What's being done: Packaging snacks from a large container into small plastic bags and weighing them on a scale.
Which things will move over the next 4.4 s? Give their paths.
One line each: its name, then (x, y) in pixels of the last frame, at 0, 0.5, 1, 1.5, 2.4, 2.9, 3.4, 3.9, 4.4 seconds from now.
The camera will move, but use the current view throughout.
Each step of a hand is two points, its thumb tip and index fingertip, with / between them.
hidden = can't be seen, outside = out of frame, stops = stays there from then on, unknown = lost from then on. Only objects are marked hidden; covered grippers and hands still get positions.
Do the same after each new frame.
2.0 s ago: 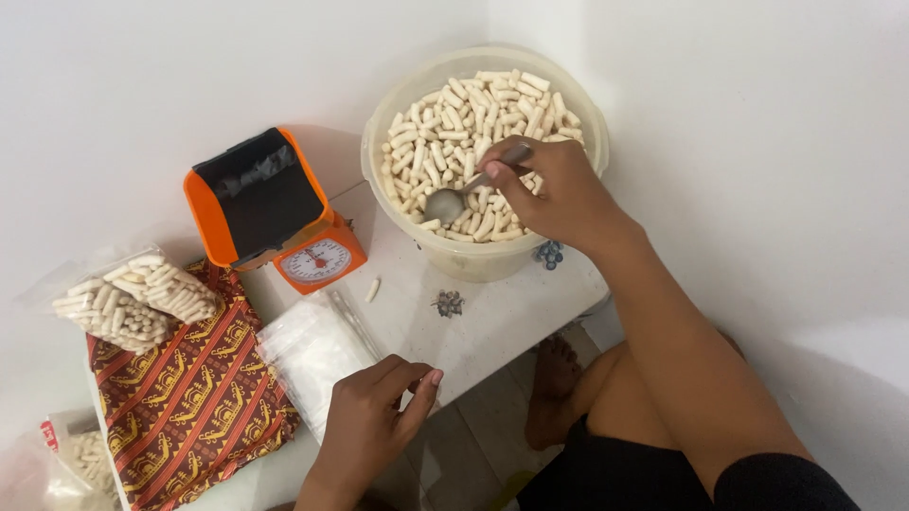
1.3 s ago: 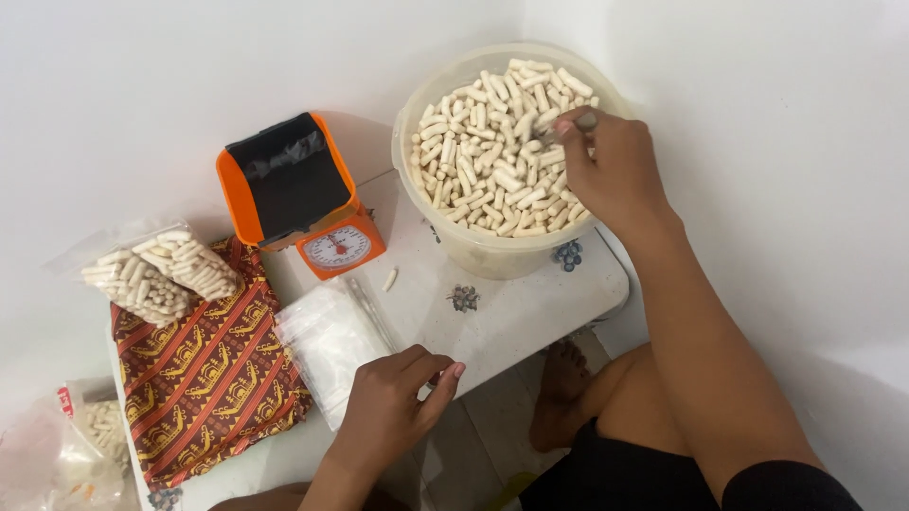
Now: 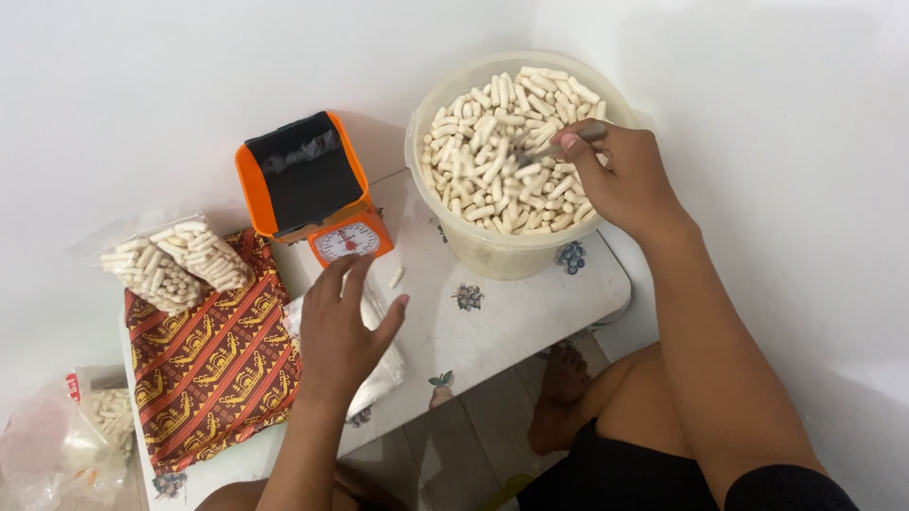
metal spoon: (551, 149) (544, 169) (633, 115) (562, 137) (644, 100) (582, 137) (549, 170) (602, 132) (564, 135)
left hand: (401, 295)/(370, 254) (399, 298)/(373, 263) (401, 300)/(377, 267) (400, 300)/(379, 269) (398, 300)/(378, 273) stops
right hand: (566, 134)/(551, 146) (564, 145)/(549, 158) (653, 101)/(638, 116) (584, 115)/(568, 134) (673, 81)/(655, 98) (579, 132)/(579, 156) (569, 148)/(556, 155) (611, 124)/(620, 148) (591, 114)/(573, 131)

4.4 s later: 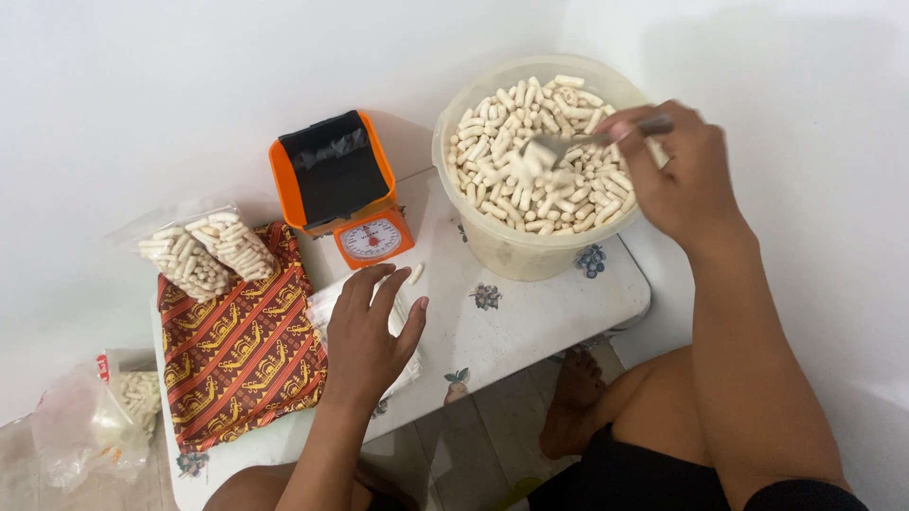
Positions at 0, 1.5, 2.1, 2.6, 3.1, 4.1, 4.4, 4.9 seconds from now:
metal spoon: (591, 139) (575, 168) (546, 157) (581, 100) (608, 128) (612, 136) (599, 132) (669, 113)
right hand: (619, 119)/(599, 135) (590, 148)/(579, 155) (554, 148)/(550, 152) (607, 102)/(586, 102) (630, 116)/(613, 122) (618, 125)/(611, 157) (623, 105)/(603, 124) (693, 97)/(681, 126)

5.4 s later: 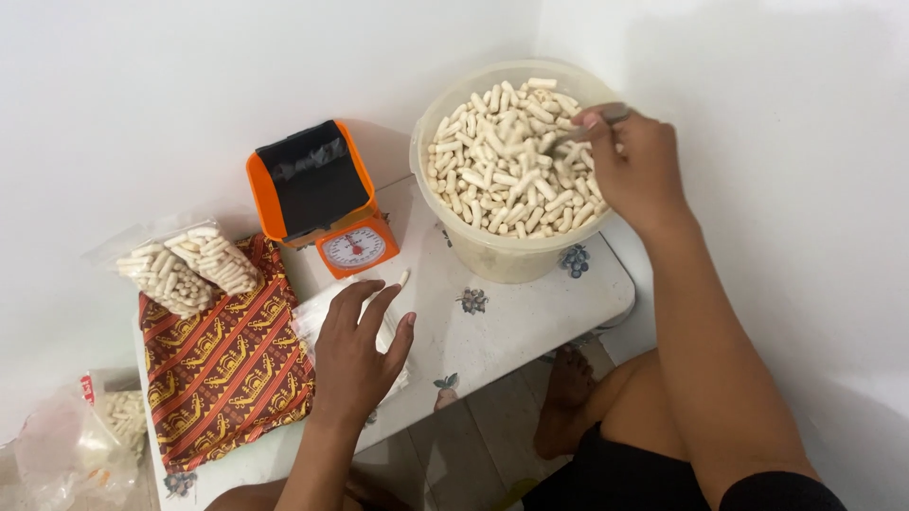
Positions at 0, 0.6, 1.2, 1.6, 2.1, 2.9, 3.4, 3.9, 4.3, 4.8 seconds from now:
metal spoon: (574, 135) (616, 119) (565, 133) (552, 161) (579, 139) (582, 152) (588, 159) (591, 160) (590, 167) (578, 175)
small clear plastic zip bag: hidden hidden hidden hidden (360, 346) (353, 338) (367, 337) (419, 331) (411, 332) (387, 313)
left hand: (410, 315)/(397, 288) (407, 314)/(394, 288) (350, 316)/(366, 285) (326, 309)/(347, 280) (328, 326)/(326, 314) (389, 393)/(383, 356) (381, 361)/(392, 310) (416, 355)/(426, 307) (413, 349)/(417, 302) (362, 324)/(359, 287)
right hand: (591, 114)/(571, 125) (643, 98)/(619, 115) (585, 107)/(566, 124) (566, 135)/(564, 141) (601, 116)/(584, 130) (601, 142)/(593, 143) (596, 152)/(636, 167) (598, 155)/(646, 180) (602, 156)/(661, 201) (456, 311)/(461, 305)

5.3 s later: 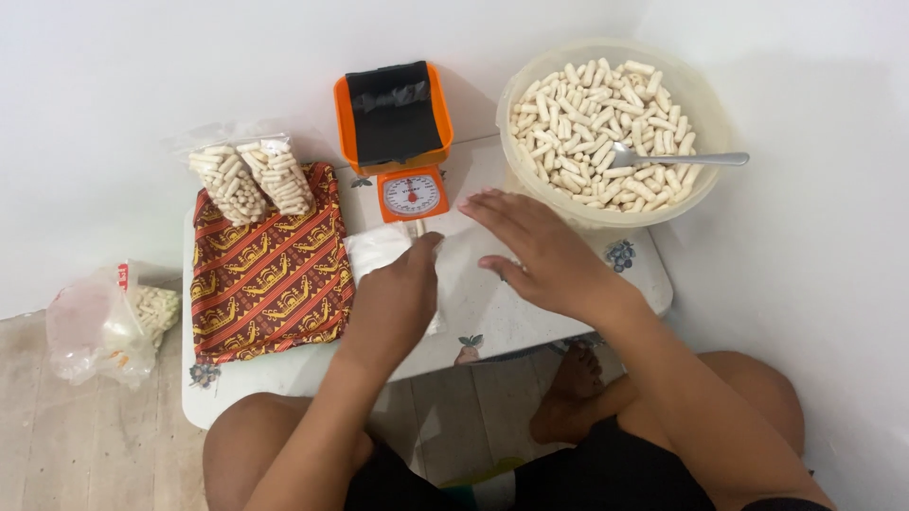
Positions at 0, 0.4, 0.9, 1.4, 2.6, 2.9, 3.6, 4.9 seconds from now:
left hand: (424, 269)/(434, 240) (413, 228)/(417, 229) (422, 268)/(428, 254) (429, 275)/(428, 264) (397, 280)/(398, 271) (441, 281)/(438, 275) (478, 275)/(467, 238) (456, 267)/(452, 296)
right hand: (479, 261)/(463, 210) (481, 237)/(477, 241) (485, 241)/(476, 240) (484, 235)/(487, 214) (496, 237)/(503, 216) (457, 258)/(459, 253) (467, 253)/(466, 255) (476, 272)/(485, 287)

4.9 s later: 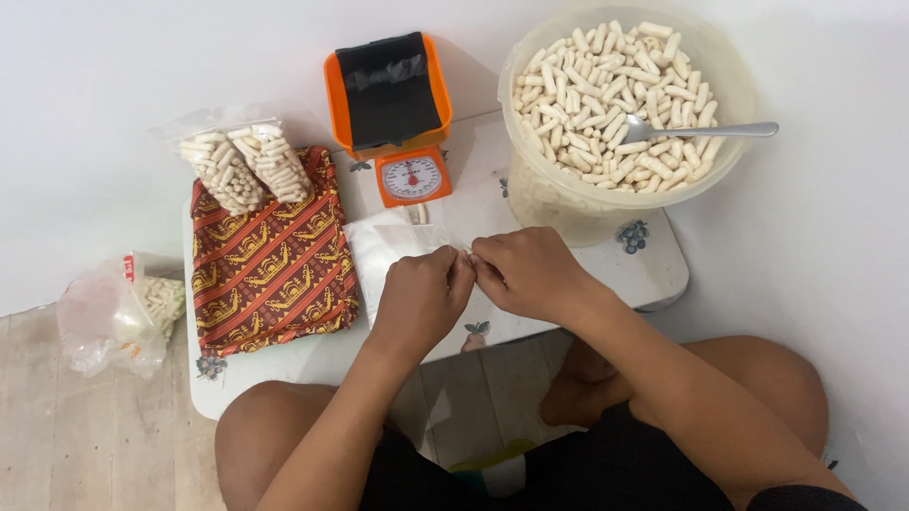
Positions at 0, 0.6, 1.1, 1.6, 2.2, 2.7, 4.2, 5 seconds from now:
small clear plastic zip bag: (452, 253) (452, 243) (465, 258) (477, 253) (508, 230) (512, 227) (506, 213) (513, 211)
left hand: (460, 255)/(457, 285) (445, 263)/(438, 281) (492, 292)/(466, 209) (485, 293)/(464, 212) (479, 312)/(468, 234) (476, 329)/(458, 219) (434, 250)/(443, 258) (436, 256)/(436, 252)
right hand: (481, 260)/(491, 276) (498, 240)/(495, 222) (486, 242)/(468, 231) (507, 235)/(484, 223) (506, 217)/(510, 186) (516, 211)/(517, 175) (544, 167)/(514, 175) (550, 168)/(528, 164)

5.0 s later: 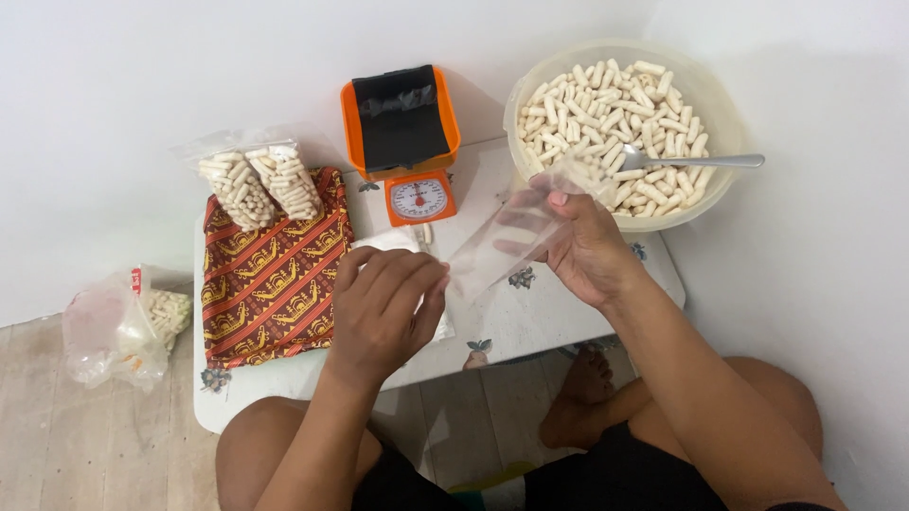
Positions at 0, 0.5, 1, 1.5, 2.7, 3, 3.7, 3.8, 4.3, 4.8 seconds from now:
small clear plastic zip bag: (518, 231) (514, 250) (513, 266) (502, 283) (479, 293) (469, 291) (474, 312) stops
left hand: (446, 271)/(446, 268) (485, 353)/(454, 224) (498, 333)/(481, 232) (494, 332)/(479, 239) (505, 323)/(471, 235) (505, 318)/(472, 237) (513, 322)/(489, 244) (513, 328)/(489, 240) (510, 336)/(473, 232) (512, 348)/(469, 228)
right hand: (554, 192)/(532, 188) (511, 264)/(527, 200) (504, 297)/(518, 230) (488, 327)/(488, 249) (481, 373)/(460, 244) (521, 224)/(483, 215) (459, 276)/(462, 271) (461, 277)/(464, 272) (466, 257)/(456, 267) (456, 262)/(454, 268)

